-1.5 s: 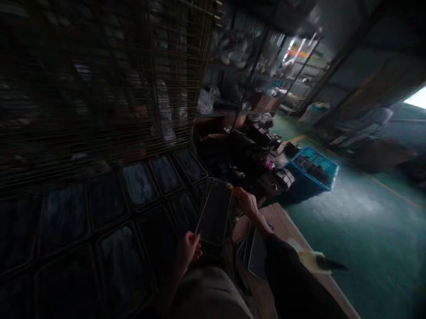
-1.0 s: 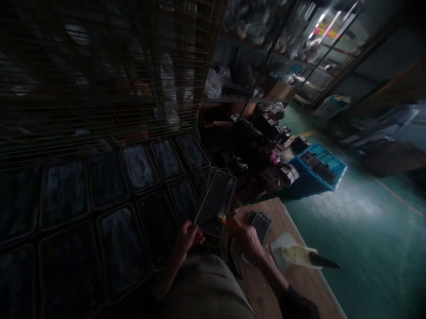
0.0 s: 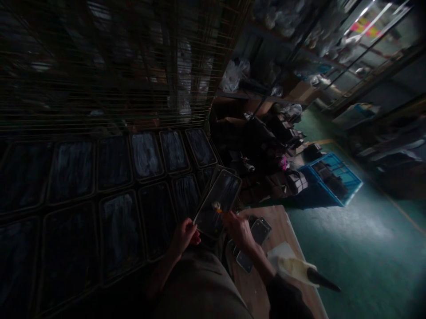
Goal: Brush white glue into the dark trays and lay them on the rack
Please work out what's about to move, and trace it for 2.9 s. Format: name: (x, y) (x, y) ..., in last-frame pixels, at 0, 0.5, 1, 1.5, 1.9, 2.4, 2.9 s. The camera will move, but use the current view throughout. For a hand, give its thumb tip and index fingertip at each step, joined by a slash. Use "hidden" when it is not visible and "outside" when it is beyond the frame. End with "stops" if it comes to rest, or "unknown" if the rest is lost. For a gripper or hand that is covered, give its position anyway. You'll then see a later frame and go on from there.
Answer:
orange-handled glue brush: (222, 212) (229, 189) (217, 205) (241, 187) (225, 228) (235, 195) (235, 179)
right hand: (226, 219)/(221, 216) (236, 188)/(233, 189) (223, 211)/(218, 209) (245, 193)/(242, 190) (237, 225)/(230, 227) (244, 198)/(239, 198) (241, 184)/(237, 181)

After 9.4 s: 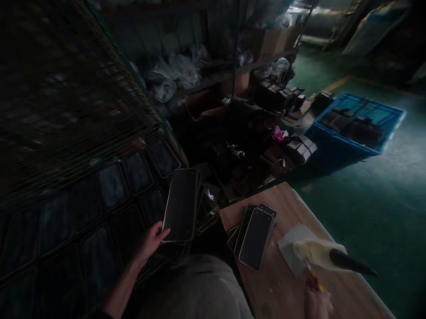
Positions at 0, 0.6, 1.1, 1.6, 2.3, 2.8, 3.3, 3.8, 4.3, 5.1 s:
orange-handled glue brush: (279, 250) (215, 211) (174, 192) (168, 204) (167, 194) (147, 248) (159, 186) (148, 237) (160, 248) (165, 215)
dark rectangular tray: (181, 205) (174, 214) (167, 219) (168, 218) (165, 219) (163, 217) (166, 219) (166, 215) stops
left hand: (173, 228)/(168, 230) (160, 238)/(163, 233) (156, 244)/(153, 246) (157, 244)/(154, 245) (154, 247)/(151, 247) (151, 247)/(151, 247) (153, 246)/(152, 245) (151, 247)/(153, 247) (152, 248)/(154, 247) (152, 247)/(155, 244)

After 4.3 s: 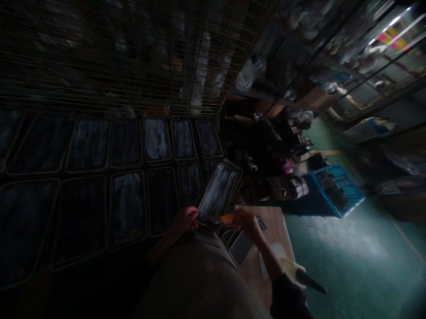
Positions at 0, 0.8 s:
orange-handled glue brush: (226, 218) (231, 194)
right hand: (236, 213)/(231, 216) (237, 193)/(233, 192)

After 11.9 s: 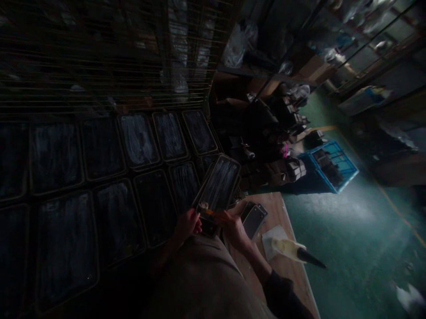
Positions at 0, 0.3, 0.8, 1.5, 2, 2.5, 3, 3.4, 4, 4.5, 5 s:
orange-handled glue brush: (212, 213) (227, 195) (218, 225) (240, 181) (236, 165) (256, 185) (249, 191) (240, 193) (269, 231) (286, 254) (292, 255)
dark rectangular tray: (218, 188) (218, 189) (218, 188) (218, 188) (218, 190) (223, 190) (154, 205) (122, 217) (122, 217) (122, 217) hidden
left hand: (202, 213)/(198, 218) (202, 213)/(198, 219) (202, 213)/(198, 217) (204, 213)/(199, 215) (203, 212)/(199, 214) (206, 214)/(208, 214) (125, 250)/(131, 253) (103, 274)/(102, 275) unknown
right hand: (219, 219)/(213, 215) (236, 193)/(230, 193) (230, 228)/(225, 225) (248, 182)/(244, 181) (240, 171)/(236, 167) (262, 197)/(262, 188) (254, 206)/(256, 196) (245, 205)/(247, 195) unknown

